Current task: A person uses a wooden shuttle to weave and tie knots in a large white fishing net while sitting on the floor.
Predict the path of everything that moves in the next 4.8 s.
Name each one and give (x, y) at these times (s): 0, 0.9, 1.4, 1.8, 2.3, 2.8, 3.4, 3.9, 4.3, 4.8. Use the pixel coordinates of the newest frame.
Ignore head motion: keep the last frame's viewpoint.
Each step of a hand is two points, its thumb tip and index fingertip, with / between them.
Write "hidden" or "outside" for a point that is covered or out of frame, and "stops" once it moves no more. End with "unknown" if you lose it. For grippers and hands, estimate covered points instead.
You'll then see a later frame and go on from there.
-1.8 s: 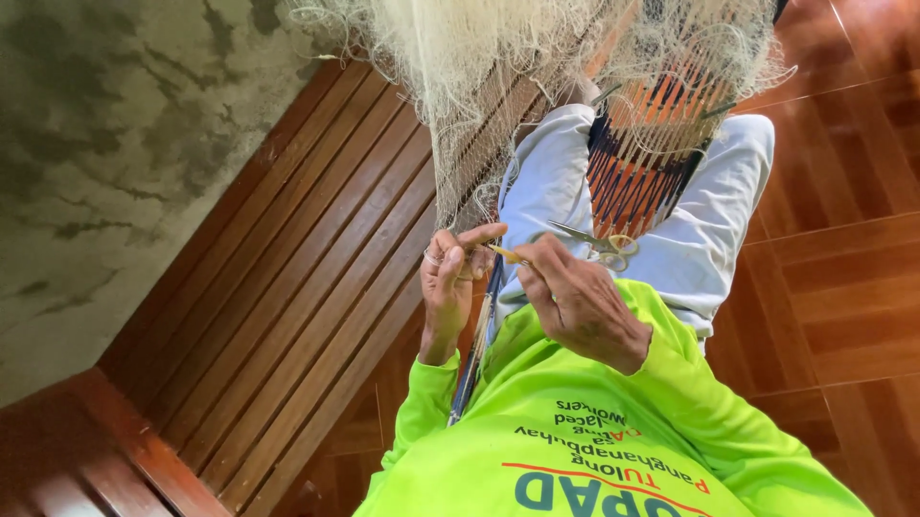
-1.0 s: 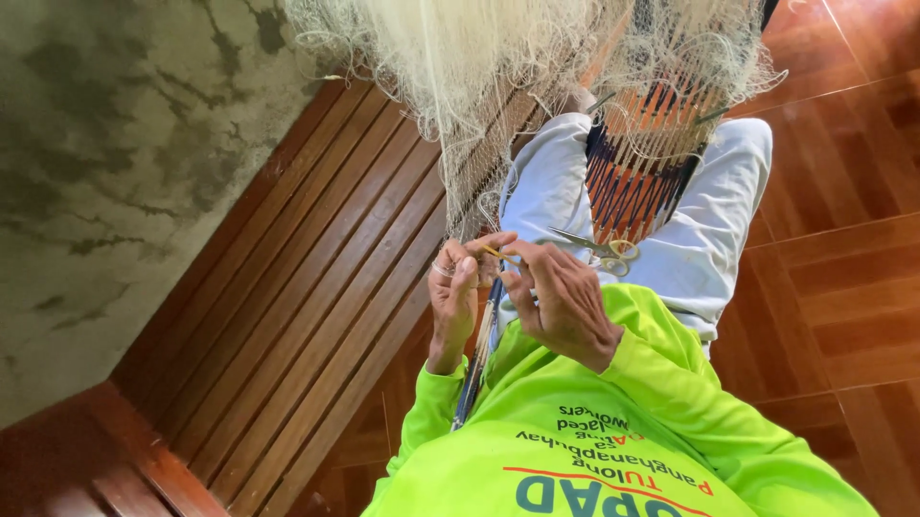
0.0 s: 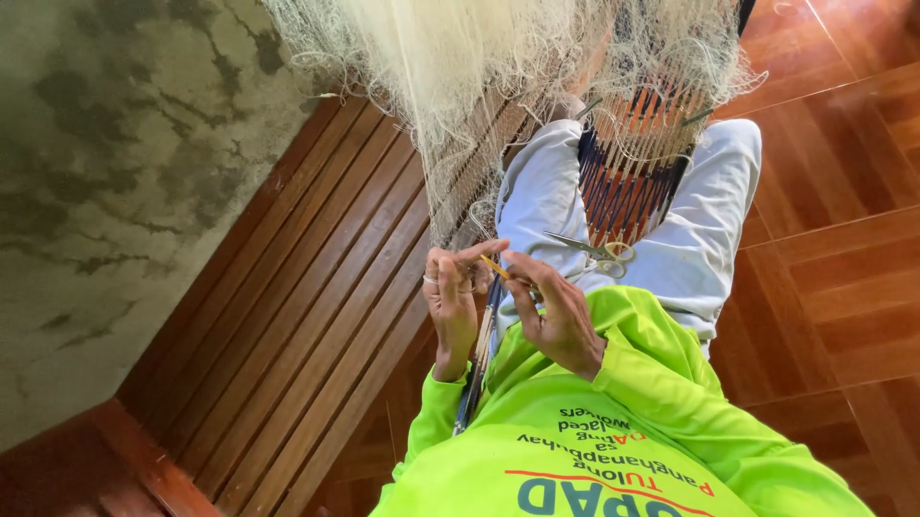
wooden netting shuttle: (500, 271) (607, 239) (511, 329) (465, 338) (476, 315) (504, 295) (509, 251) (514, 250) (518, 250) (510, 253)
left hand: (434, 258)/(463, 272) (442, 249)/(468, 270) (441, 254)/(456, 275) (452, 268)/(452, 280) (458, 256)/(459, 283) (455, 254)/(463, 285) (472, 256)/(484, 284) (478, 256)/(497, 274) (482, 256)/(505, 263) (471, 250)/(480, 273)
right hand: (511, 282)/(506, 252) (603, 236)/(595, 223) (519, 329)/(518, 347) (477, 336)/(459, 336) (486, 309)/(475, 292) (523, 285)/(523, 282) (535, 250)/(510, 236) (542, 248)/(526, 239) (543, 249)/(532, 242) (540, 247)/(524, 245)

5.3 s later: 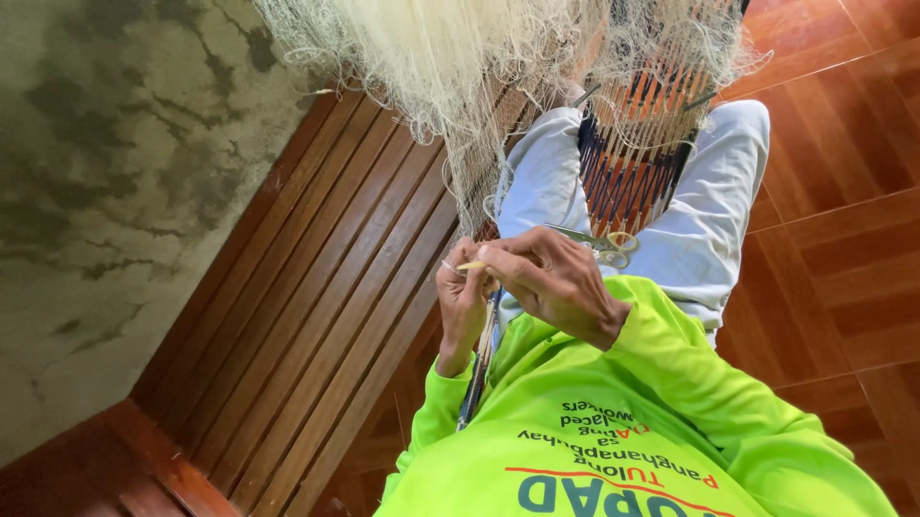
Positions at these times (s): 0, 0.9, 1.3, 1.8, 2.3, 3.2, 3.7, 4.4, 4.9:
wooden netting shuttle: (476, 266) (588, 248) (542, 266) (547, 267) (560, 243) (566, 219) (569, 220) (559, 265) (531, 306)
left hand: (485, 253)/(489, 275) (479, 253)/(485, 281) (484, 259)/(485, 278) (499, 260)/(480, 279) (500, 253)/(480, 281) (498, 251)/(482, 284) (494, 252)/(479, 285) (461, 240)/(490, 265) (466, 245)/(486, 273)
right hand: (496, 268)/(483, 256) (555, 262)/(547, 247) (538, 275)/(524, 243) (535, 269)/(514, 260) (545, 252)/(528, 249) (543, 233)/(536, 241) (538, 231)/(529, 244) (548, 262)/(509, 256) (524, 268)/(511, 285)

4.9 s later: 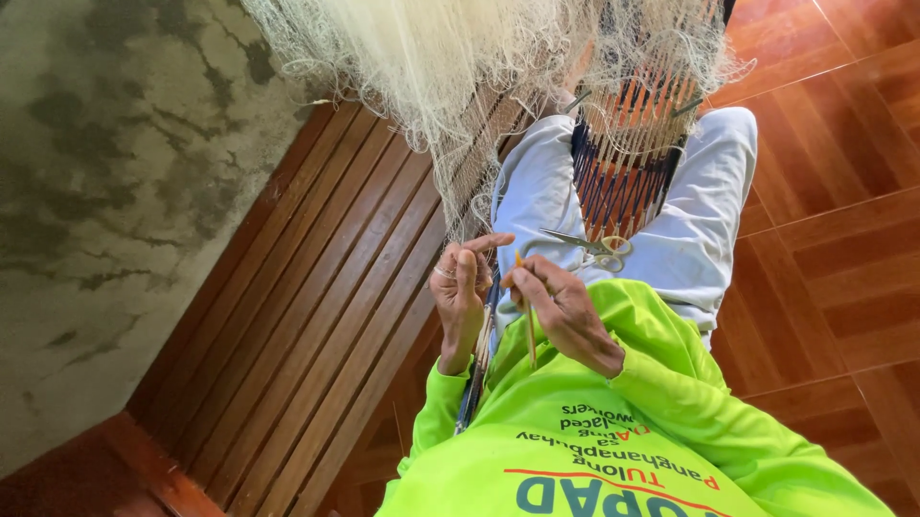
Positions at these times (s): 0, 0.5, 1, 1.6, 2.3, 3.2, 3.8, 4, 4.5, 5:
wooden netting shuttle: (526, 310) (529, 312) (508, 272) (510, 265) (504, 270) (630, 193) (578, 228) (578, 257) (594, 268) (541, 317)
left hand: (461, 252)/(481, 278) (472, 251)/(486, 286) (473, 249)/(489, 282) (486, 257)/(496, 292) (500, 265)/(509, 292) (481, 281)/(477, 297) (478, 278)/(470, 292) (479, 275)/(468, 289) (482, 264)/(469, 286) (487, 256)/(478, 284)
right hand: (518, 273)/(506, 290) (506, 273)/(508, 298) (512, 274)/(502, 284) (512, 267)/(526, 255) (498, 273)/(498, 256) (681, 178)/(662, 167) (570, 237)/(559, 236) (567, 276)/(564, 274) (566, 283)/(549, 285) (522, 326)/(507, 328)

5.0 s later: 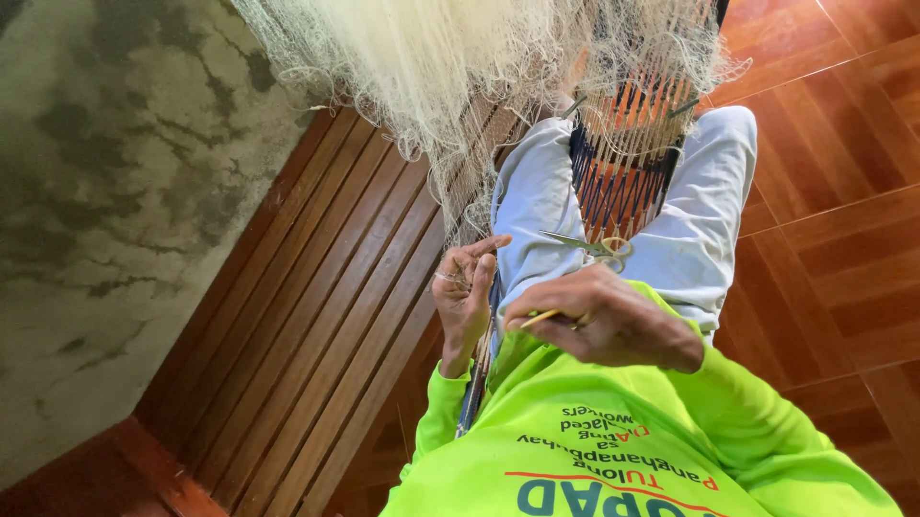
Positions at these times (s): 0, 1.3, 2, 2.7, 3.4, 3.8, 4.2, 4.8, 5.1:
wooden netting shuttle: (542, 317) (538, 240) (484, 243) (485, 245) (464, 291) (477, 356) (490, 356) (473, 352) (464, 376)
left hand: (488, 255)/(479, 284) (435, 256)/(450, 270) (436, 259)/(449, 275) (438, 257)/(454, 275) (452, 258)/(467, 266) (452, 258)/(468, 273) (453, 260)/(467, 263) (453, 262)/(453, 265) (451, 265)/(455, 267)
right hand: (522, 326)/(508, 329) (561, 245)/(530, 235) (521, 239)/(500, 233) (520, 236)/(497, 237) (484, 279)/(470, 275) (464, 369)/(449, 384) (487, 357)/(462, 346) (483, 359)/(463, 356) (476, 379)/(454, 378)

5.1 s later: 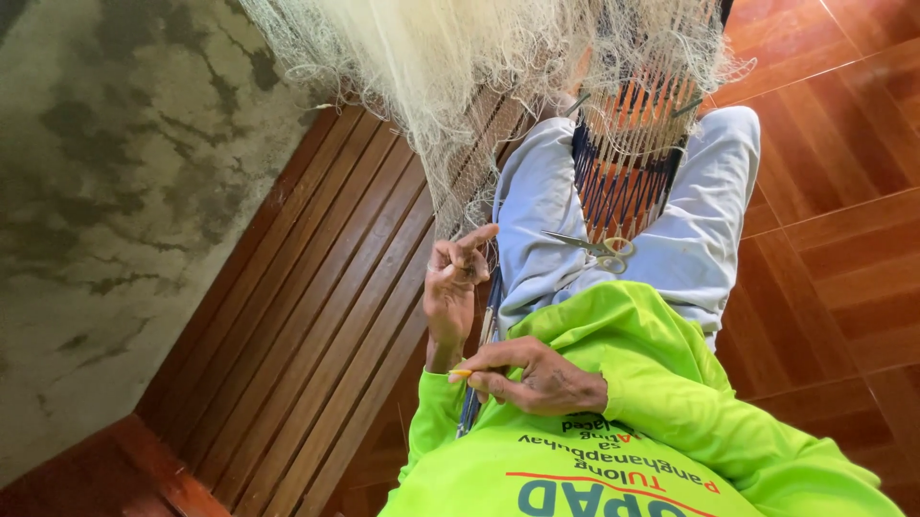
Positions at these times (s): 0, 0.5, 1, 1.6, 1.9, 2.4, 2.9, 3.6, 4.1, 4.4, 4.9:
wooden netting shuttle: (463, 373) (462, 380) (507, 248) (489, 259) (484, 264) (552, 263) (573, 222) (554, 296) (561, 299) (561, 286) (541, 315)
left hand: (451, 262)/(455, 264) (490, 265)/(461, 263) (476, 257)/(459, 266) (471, 262)/(466, 265) (474, 262)/(470, 264) (458, 252)/(470, 263) (457, 253)/(468, 261) (458, 253)/(465, 262) (476, 255)/(464, 263) (478, 253)/(469, 263) (467, 255)/(463, 267)
right hand: (475, 376)/(453, 376) (469, 385)/(446, 381) (524, 264)/(508, 240) (513, 256)/(498, 250) (490, 276)/(474, 244) (553, 271)/(539, 266) (565, 235)/(551, 224) (524, 302)/(508, 303) (523, 299)/(504, 296) (522, 285)/(500, 284) (509, 314)/(487, 305)

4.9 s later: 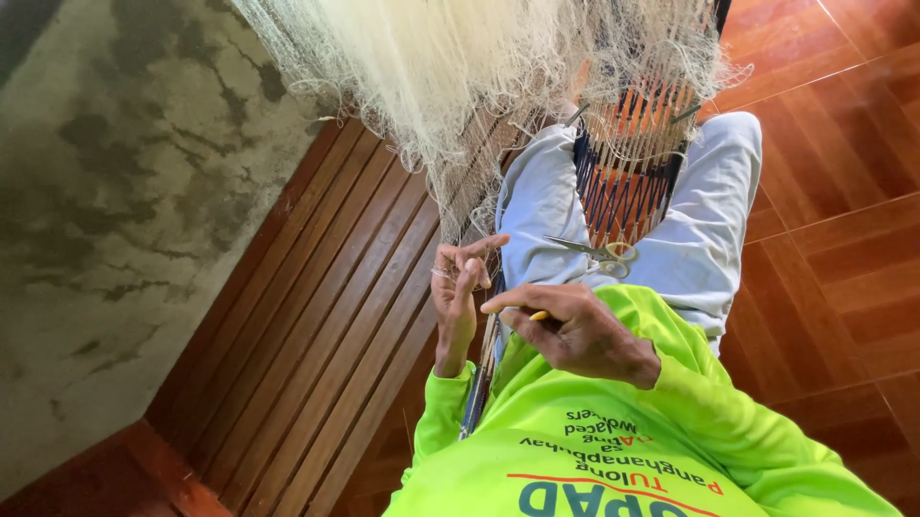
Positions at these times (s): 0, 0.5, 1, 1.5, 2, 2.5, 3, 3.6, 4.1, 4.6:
wooden netting shuttle: (540, 316) (511, 315) (504, 348) (483, 376) (477, 373) (474, 371) (531, 309) (559, 291) (516, 310) (506, 260)
large white fishing net: (454, 82) (457, 80) (452, 85) (449, 88) (457, 99) (465, 93) (462, 100) (461, 111) (455, 114) (446, 117)
left hand: (469, 258)/(465, 270) (460, 258)/(473, 282) (446, 253)/(457, 262) (445, 256)/(456, 272) (454, 262)/(460, 276) (487, 276)/(470, 275) (452, 260)/(456, 270) (458, 260)/(463, 265) (454, 255)/(460, 261) (460, 252)/(467, 257)
right hand: (509, 315)/(488, 306) (492, 319)/(477, 281) (490, 344)/(474, 331) (472, 373)/(460, 362) (473, 371)/(479, 371) (476, 372)/(481, 367) (521, 322)/(530, 302) (569, 309)/(536, 296) (533, 309)/(522, 300) (527, 270)/(513, 257)

